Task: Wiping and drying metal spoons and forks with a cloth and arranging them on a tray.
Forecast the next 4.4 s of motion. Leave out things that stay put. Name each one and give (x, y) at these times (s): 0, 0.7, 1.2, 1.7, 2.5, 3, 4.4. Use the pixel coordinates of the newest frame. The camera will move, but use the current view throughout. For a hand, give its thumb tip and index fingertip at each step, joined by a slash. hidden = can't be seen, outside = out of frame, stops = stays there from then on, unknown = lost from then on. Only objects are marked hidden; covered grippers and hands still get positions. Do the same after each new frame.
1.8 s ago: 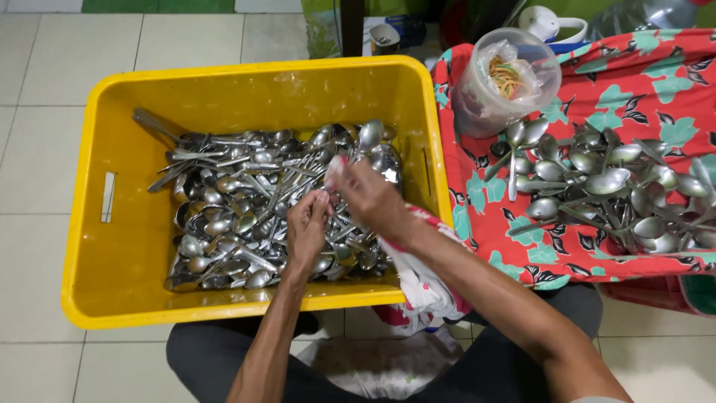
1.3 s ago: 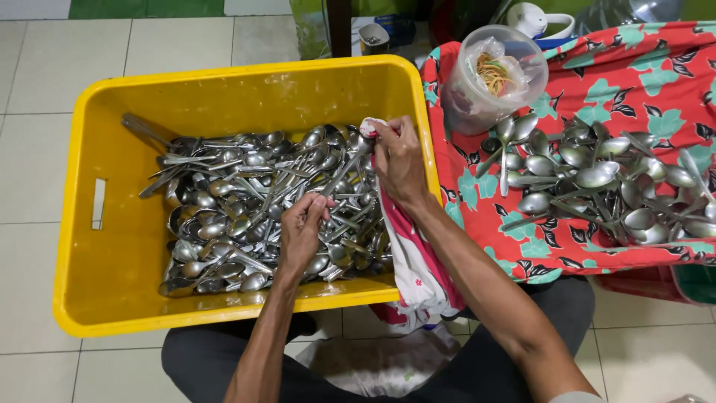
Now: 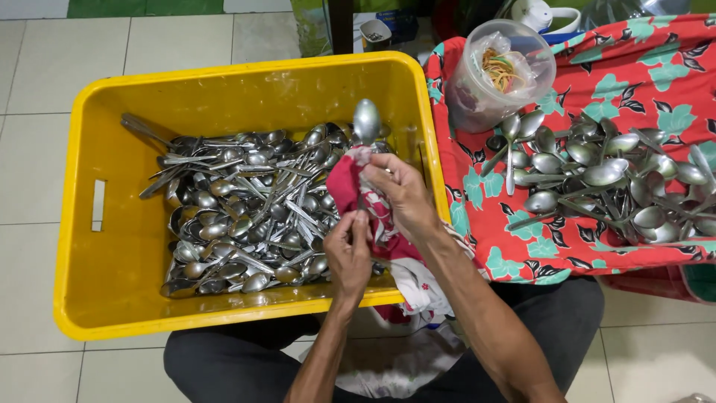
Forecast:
red and white floral cloth: (401, 255) (410, 254) (411, 257) (408, 256) (424, 264) (419, 265) (409, 260)
metal spoon: (365, 151) (377, 149) (376, 144) (343, 145) (306, 181) (255, 176) (321, 189)
left hand: (363, 215)/(376, 225) (384, 229)/(390, 240) (380, 209)/(380, 211) (373, 213)/(368, 205) (316, 174)/(342, 166) (270, 176)/(292, 161) (316, 224)/(325, 205)
right hand: (370, 165)/(366, 157) (388, 157)/(381, 161) (381, 158)/(377, 157) (351, 175)/(348, 181) (328, 206)/(335, 216) (321, 209)/(324, 215) (349, 167)/(351, 164)

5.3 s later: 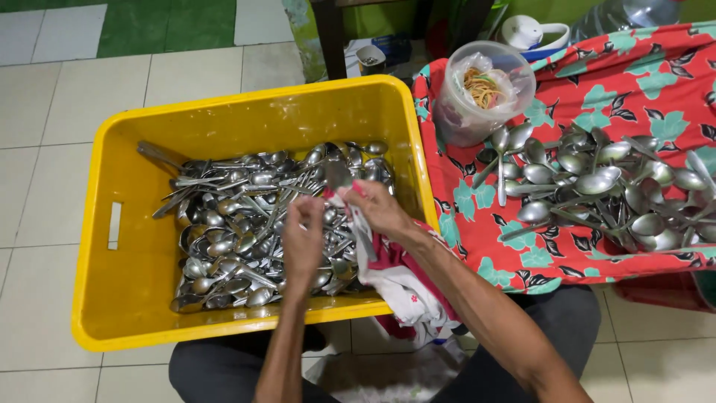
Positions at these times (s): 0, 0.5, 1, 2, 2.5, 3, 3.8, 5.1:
red and white floral cloth: (401, 274) (413, 267) (417, 267) (374, 241) (388, 245) (420, 228) (413, 236) (411, 250)
metal spoon: (336, 185) (312, 199) hidden hidden hidden (350, 208) hidden (345, 183)
left hand: (326, 205)/(324, 206) (291, 187)/(309, 180) (343, 98)/(344, 65) (297, 212)/(302, 206) (337, 189)/(344, 180) (335, 217)/(339, 213) (306, 222)/(305, 218) (314, 217)/(329, 222)
right hand: (340, 195)/(347, 212) (319, 217)/(329, 214) (336, 238)/(319, 201) (362, 194)/(359, 195) (362, 189)/(358, 168) (427, 144)/(429, 156) (412, 131)/(403, 148) (387, 158)/(382, 148)

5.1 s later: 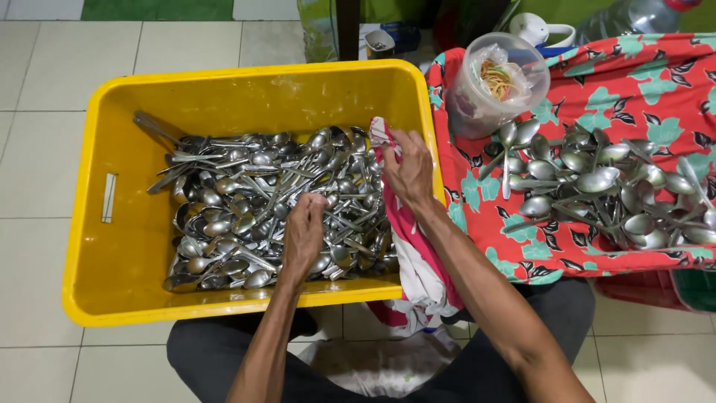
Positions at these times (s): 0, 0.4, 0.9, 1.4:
red and white floral cloth: (412, 241) (419, 259) (418, 252) (411, 242)
metal spoon: (349, 170) (337, 182) (349, 179) (364, 178)
left hand: (317, 204)/(331, 210) (324, 202)/(337, 211) (334, 213)/(334, 215) (355, 217)/(357, 228)
right hand: (392, 147)/(387, 137) (349, 171)/(336, 163) (373, 159)/(368, 151) (374, 156)/(382, 172)

